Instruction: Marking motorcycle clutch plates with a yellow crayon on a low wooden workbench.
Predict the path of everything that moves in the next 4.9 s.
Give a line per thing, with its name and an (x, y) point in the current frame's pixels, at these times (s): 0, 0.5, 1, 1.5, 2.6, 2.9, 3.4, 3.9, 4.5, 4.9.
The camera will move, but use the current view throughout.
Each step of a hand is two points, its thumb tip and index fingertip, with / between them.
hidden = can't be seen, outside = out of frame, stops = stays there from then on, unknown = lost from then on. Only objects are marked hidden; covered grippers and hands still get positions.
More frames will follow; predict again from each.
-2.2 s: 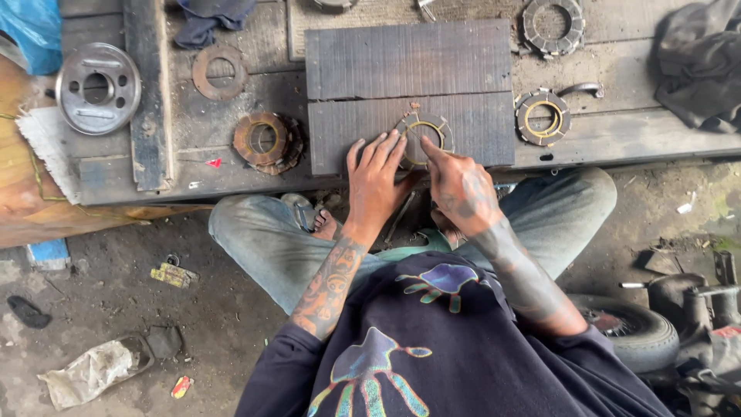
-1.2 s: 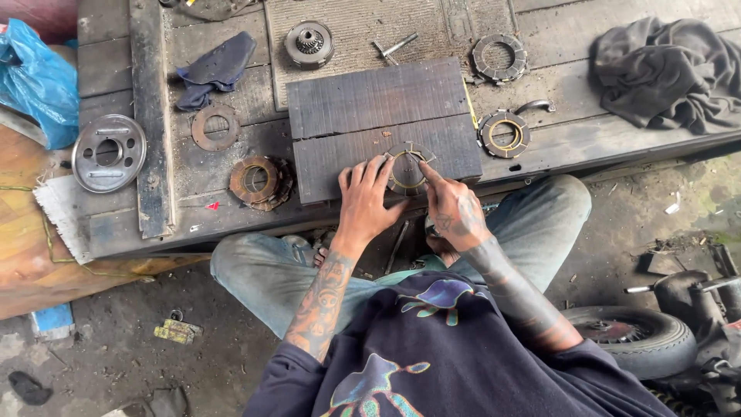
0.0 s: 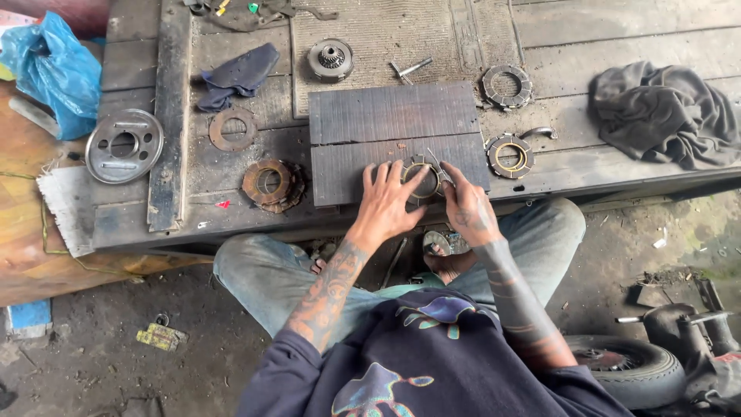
clutch friction plate with yellow inner rim: (420, 180) (428, 169) (425, 159) (428, 160) (432, 159) (430, 158) (431, 163) (440, 167) (438, 156) (437, 153)
small screwdriver: (439, 166) (428, 164) (423, 155) (426, 154) (433, 157) (429, 154) (436, 144) (456, 163) (435, 151) (432, 142)
left hand: (422, 211)/(424, 166) (423, 198)/(414, 156) (423, 194)/(410, 146) (425, 192)/(414, 146) (434, 188)/(417, 144) (431, 182)/(417, 143) (434, 189)/(419, 147) (444, 196)/(427, 148) (437, 185)/(423, 140) (431, 181)/(424, 134)
right hand: (447, 189)/(441, 164) (444, 191)/(435, 169) (438, 183)/(427, 160) (441, 180)/(430, 156) (445, 182)/(438, 158) (441, 181)/(433, 154) (450, 169)/(442, 147) (471, 193)/(464, 166) (448, 178)/(440, 153) (442, 165)/(436, 143)

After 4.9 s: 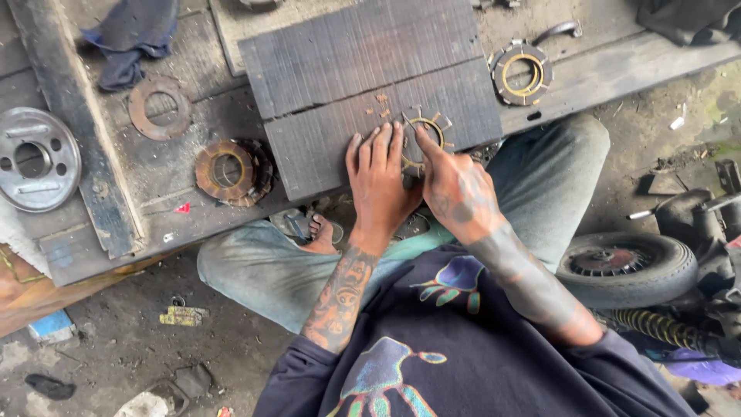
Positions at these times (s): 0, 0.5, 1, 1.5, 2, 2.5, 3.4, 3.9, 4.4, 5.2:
clutch friction plate with yellow inner rim: (421, 140) (421, 144) (431, 149) (444, 144) (399, 105) (338, 179) (277, 284) (259, 255) (272, 257) (256, 232)
small screwdriver: (413, 126) (414, 133) (478, 149) (484, 145) (531, 144) (497, 145) (596, 44) stops
large dark grey cloth: (691, 21) (691, 21) (691, 21) (691, 21) (691, 21) (691, 21) (719, 11) (580, 84) (443, 156) (459, 154)
left hand: (419, 172)/(401, 122) (418, 173)/(401, 127) (446, 185)/(418, 126) (430, 177)/(437, 155) (377, 132)/(376, 130) (317, 207)/(311, 186) (259, 315)/(249, 296) (250, 280)/(235, 276) (258, 288)/(245, 277) (247, 269)/(228, 251)
right hand: (430, 162)/(418, 130) (431, 172)/(421, 139) (494, 187)/(481, 150) (497, 179)/(488, 144) (539, 175)/(534, 145) (510, 167)/(501, 161) outside unknown

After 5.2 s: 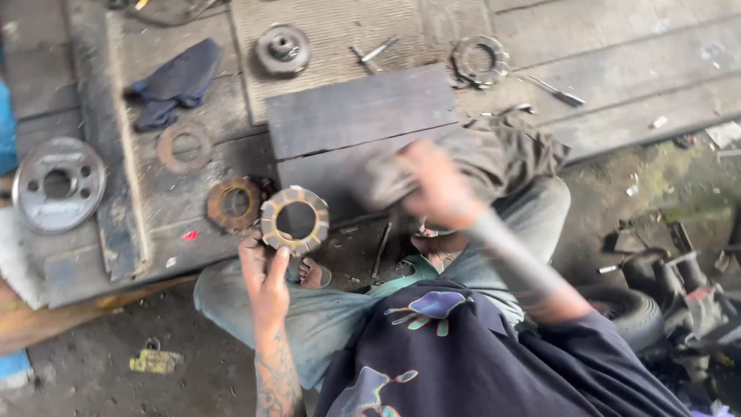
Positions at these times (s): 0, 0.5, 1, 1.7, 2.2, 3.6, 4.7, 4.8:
clutch friction plate with yellow inner rim: (295, 220) (341, 163) (383, 156) (435, 156) (422, 148) (419, 140) (419, 148) (418, 149)
large dark grey cloth: (463, 162) (620, 134) (621, 107) (624, 66) stops
yellow toothbrush-like stick: (484, 98) (484, 98) (484, 98) (503, 69) (497, 114) (478, 94) (485, 83) (487, 82)
left hand: (285, 252)/(269, 236) (335, 185)/(314, 175) (363, 164)/(366, 163) (434, 193)/(421, 157) (445, 174)/(398, 130) (436, 166)/(403, 119) (440, 173)/(399, 128) (438, 173)/(399, 129)
right hand: (425, 156)/(412, 140) outside unknown

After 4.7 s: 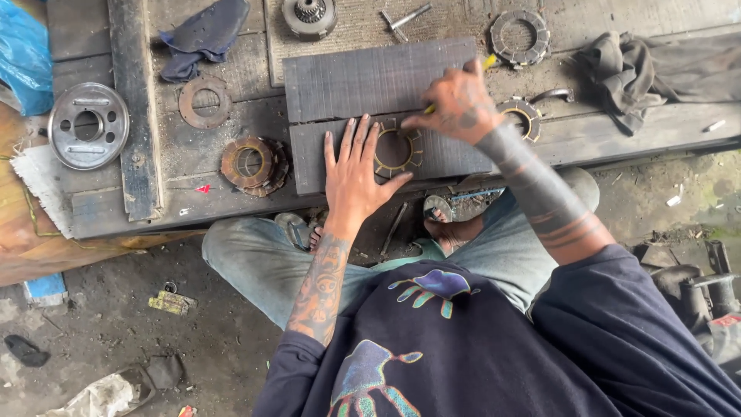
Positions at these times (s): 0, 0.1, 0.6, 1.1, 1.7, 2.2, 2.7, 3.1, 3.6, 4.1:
clutch friction plate with yellow inner rim: (394, 148) (393, 149) (391, 151) (394, 149) (397, 144) (398, 148) (397, 157) (400, 165) stops
yellow toothbrush-like stick: (453, 88) (453, 88) (441, 97) (456, 80) (459, 83) (466, 90) (514, 70) (470, 108) (458, 109) (460, 110)
left hand: (413, 177)/(375, 124) (412, 176)/(375, 125) (411, 176)/(374, 122) (412, 177)/(379, 123) (411, 173)/(381, 123) (408, 176)/(379, 127) (414, 186)/(380, 141) (413, 189)/(390, 133) stops
right hand: (405, 128)/(430, 113) (412, 125)/(437, 107) (409, 126)/(430, 107) (409, 129)/(431, 110) (413, 126)/(436, 110) (415, 124)/(437, 110) (454, 85)/(489, 81) (419, 138)/(444, 124) (418, 138)/(437, 122) (411, 148)/(431, 130)

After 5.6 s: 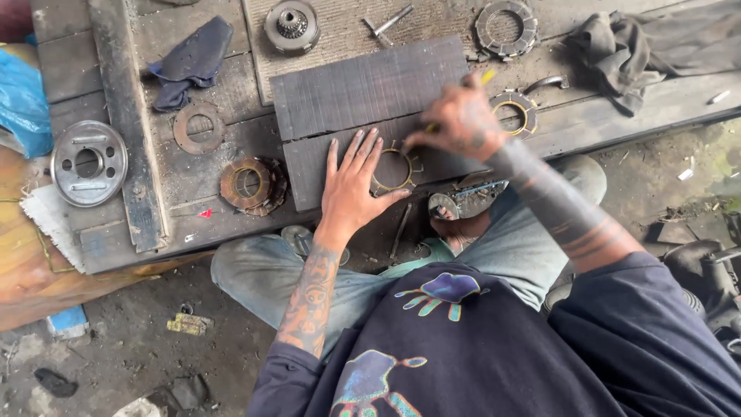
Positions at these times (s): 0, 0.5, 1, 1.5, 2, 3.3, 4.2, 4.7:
clutch friction plate with yellow inner rim: (391, 169) (390, 166) (382, 164) (379, 165) (377, 173) stops
yellow toothbrush-like stick: (449, 111) (451, 100) (468, 103) (442, 98) (432, 120) (476, 103) (459, 97) (417, 125)
left hand: (407, 193)/(379, 137) (408, 193)/(379, 137) (398, 193)/(370, 136) (395, 194)/(368, 137) (394, 203)/(365, 147) (404, 199)/(353, 151) (400, 205)/(351, 151) (389, 205)/(358, 149)
right hand: (407, 148)/(431, 131) (404, 145)/(423, 123) (419, 121)/(451, 116) (397, 142)/(419, 127) (392, 151)/(418, 134) (422, 122)/(457, 115) (408, 124)/(437, 112) (378, 160)/(404, 142)

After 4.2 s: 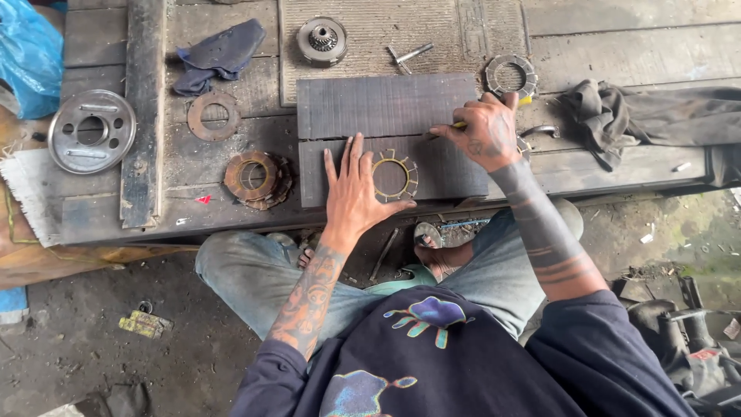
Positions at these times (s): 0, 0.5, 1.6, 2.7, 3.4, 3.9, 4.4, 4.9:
yellow toothbrush-like stick: (477, 119) (438, 138) (452, 126) (456, 152) (452, 154) (452, 147) (494, 140) (447, 137)
right hand: (429, 136)/(455, 130) (398, 164)/(423, 151) (406, 152)/(432, 143) (413, 154)/(439, 158) (408, 163)/(435, 162) (406, 161)/(427, 157) (449, 140)/(474, 148) (403, 163)/(428, 155)

